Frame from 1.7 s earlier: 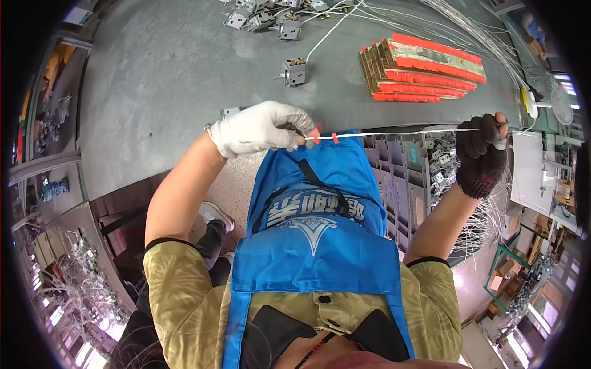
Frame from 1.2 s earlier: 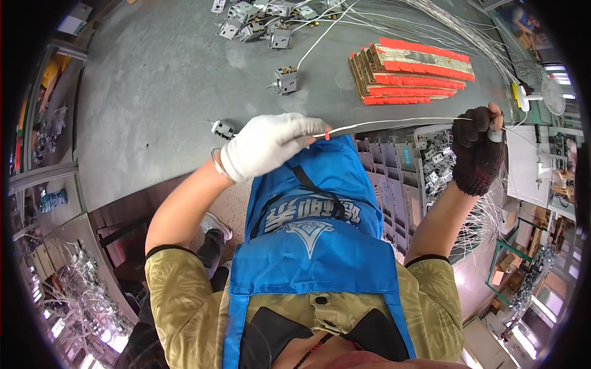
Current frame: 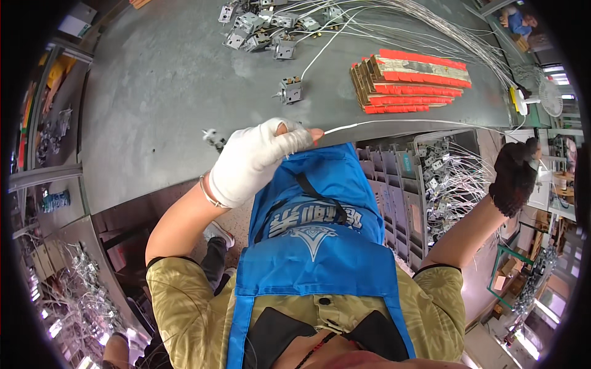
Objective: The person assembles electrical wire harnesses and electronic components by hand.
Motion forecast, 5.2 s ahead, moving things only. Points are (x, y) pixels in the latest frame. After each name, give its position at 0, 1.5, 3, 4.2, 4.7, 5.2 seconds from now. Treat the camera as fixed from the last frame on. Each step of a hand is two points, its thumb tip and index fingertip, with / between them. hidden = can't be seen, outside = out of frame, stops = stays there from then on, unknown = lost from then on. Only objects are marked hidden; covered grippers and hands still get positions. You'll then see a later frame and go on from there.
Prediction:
metal thermostat with long wire: (291, 90) (291, 90) (102, 275) (182, 100) (192, 115) (212, 148)
left hand: (287, 148)/(313, 135) (306, 48)/(302, 44) (107, 271)/(96, 272) (297, 149)/(301, 144) (307, 137)/(306, 132) (317, 134)/(317, 133)
right hand: (535, 151)/(534, 153) (470, 201)/(468, 198) (262, 7)/(252, 5) (453, 114)/(458, 110) (460, 111)/(467, 114) (469, 112)/(473, 118)

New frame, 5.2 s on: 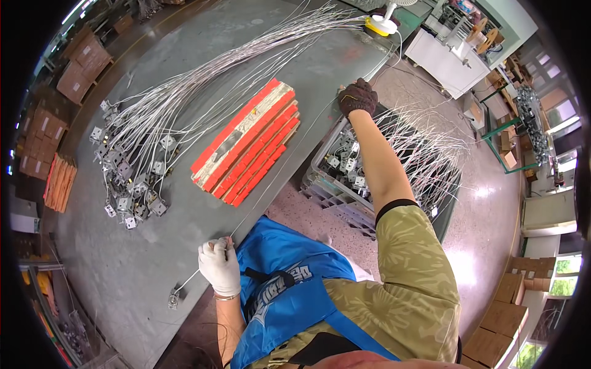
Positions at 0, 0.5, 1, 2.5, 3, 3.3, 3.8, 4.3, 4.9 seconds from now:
metal thermostat with long wire: (175, 299) (160, 281) (165, 285) (186, 300) (178, 303) (177, 298) (183, 292) (183, 295) (175, 296)
left hand: (227, 241)/(225, 243) (222, 239)/(218, 238) (216, 248)/(213, 244) (217, 271)/(213, 270) (215, 274)/(209, 275) (215, 273)/(208, 272) (220, 271)/(216, 268) (221, 269)/(217, 268) (218, 270)/(212, 270)
right hand: (341, 89)/(351, 89) (341, 88)/(352, 92) (342, 85)/(352, 89) (349, 83)/(360, 83) (340, 87)/(354, 86) (344, 83)/(355, 85) (345, 79)/(354, 80) (348, 75)/(358, 80) (297, 140)/(299, 145)

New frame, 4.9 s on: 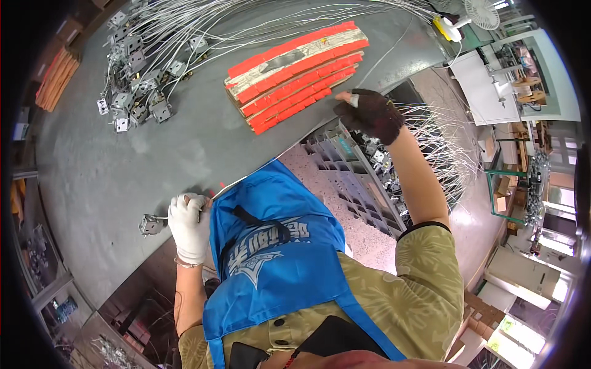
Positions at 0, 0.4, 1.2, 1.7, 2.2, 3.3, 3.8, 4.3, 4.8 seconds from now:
small red tape strip: hidden (334, 92) (260, 190) (236, 186) (238, 185) (233, 187) (232, 203) (230, 190) (232, 205)
right hand: (342, 91)/(340, 97) (331, 90)/(331, 100) (263, 197)/(263, 199) (237, 189)/(236, 197) (239, 189)/(241, 196) (231, 199)/(228, 207) (391, 118)/(377, 108) (410, 93)/(392, 81) (432, 88)/(415, 76)

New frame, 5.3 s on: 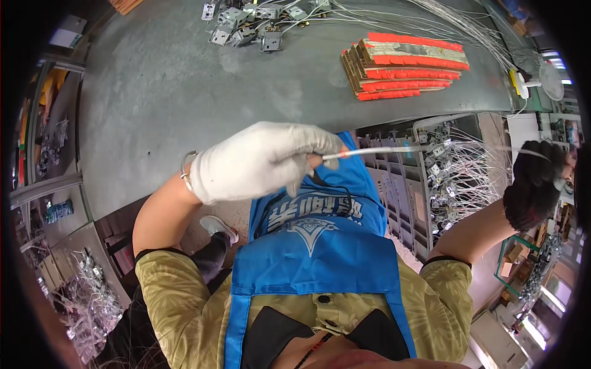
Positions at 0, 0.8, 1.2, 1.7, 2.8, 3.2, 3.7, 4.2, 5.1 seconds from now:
metal thermostat with long wire: (323, 158) (299, 133) (305, 132) (413, 166) hidden hidden hidden hidden hidden
metal thermostat with long wire: hidden hidden hidden hidden hidden hidden hidden (198, 61) (96, 235)
small red tape strip: (343, 153) (319, 128) hidden hidden hidden hidden hidden hidden hidden
small red tape strip: hidden hidden hidden hidden hidden (468, 194) (470, 146) (344, 41) (277, 14)
left hand: (306, 163)/(340, 153) (300, 143)/(314, 123) (293, 140)/(297, 133) (450, 165)/(461, 152) (319, 134)/(325, 129) (304, 88)/(314, 77) (303, 20)/(304, 9) (205, 61)/(202, 61) (99, 236)/(91, 232)
right hand: (568, 167)/(560, 167) (537, 136)/(530, 127) (526, 144)/(519, 134) (523, 188)/(526, 185) (454, 208)/(460, 208) (458, 197)/(460, 190) (464, 153)/(468, 144) (357, 47)/(333, 46) (279, 12)/(261, 23)

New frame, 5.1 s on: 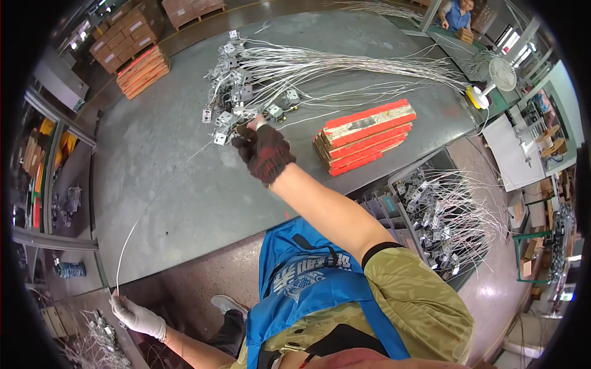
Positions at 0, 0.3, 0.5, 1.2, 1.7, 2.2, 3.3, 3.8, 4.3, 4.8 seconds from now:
metal thermostat with long wire: (118, 297) (117, 313) (124, 272) (199, 198) (211, 216) (217, 223) (223, 239) stops
small red tape strip: (259, 117) (202, 94) hidden hidden hidden hidden hidden (303, 215) stops
left hand: (121, 299)/(113, 294) (117, 311)/(110, 308) (133, 269)/(124, 263) (280, 215)/(280, 211) (279, 214)/(278, 210) (278, 216)/(276, 212) (282, 224)/(277, 221) stops
right hand: (260, 115)/(248, 126) (207, 92)/(195, 102) (330, 59)/(319, 87) (413, 145)/(421, 142) (422, 138)/(431, 139) (427, 136)/(434, 140) (442, 133)/(449, 129) (304, 218)/(300, 223) (302, 217)/(299, 225) (305, 226)/(305, 226)

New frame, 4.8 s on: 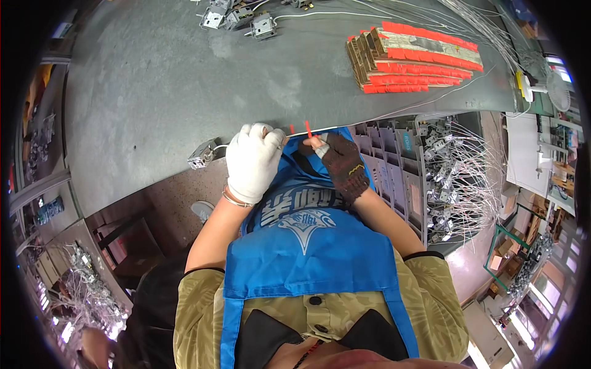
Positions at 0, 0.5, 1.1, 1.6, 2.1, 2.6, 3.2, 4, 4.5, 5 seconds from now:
metal thermostat with long wire: (203, 154) (204, 154) (202, 155) (199, 138) (202, 146) (216, 147) (186, 141) (325, 123) (436, 191) hidden
small red tape strip: (309, 135) (309, 131) (309, 133) (311, 150) (325, 147) (316, 147) hidden hidden hidden hidden
left hand: (281, 141)/(278, 136) (277, 144)/(281, 134) (276, 144)/(284, 130) (272, 145)/(286, 139) (305, 149)/(311, 134) (300, 146)/(312, 141) (286, 142)/(314, 136) (324, 125)/(322, 123) (336, 128)/(340, 125) (303, 17)/(305, 5)
right hand: (312, 146)/(311, 144) (292, 147)/(294, 145) (296, 149)/(290, 155) (466, 133)/(456, 120) (505, 135)/(496, 114) (541, 134)/(532, 112) (560, 158)/(552, 161) (478, 147)/(463, 127) (503, 218)/(498, 209) (470, 200)/(469, 196)

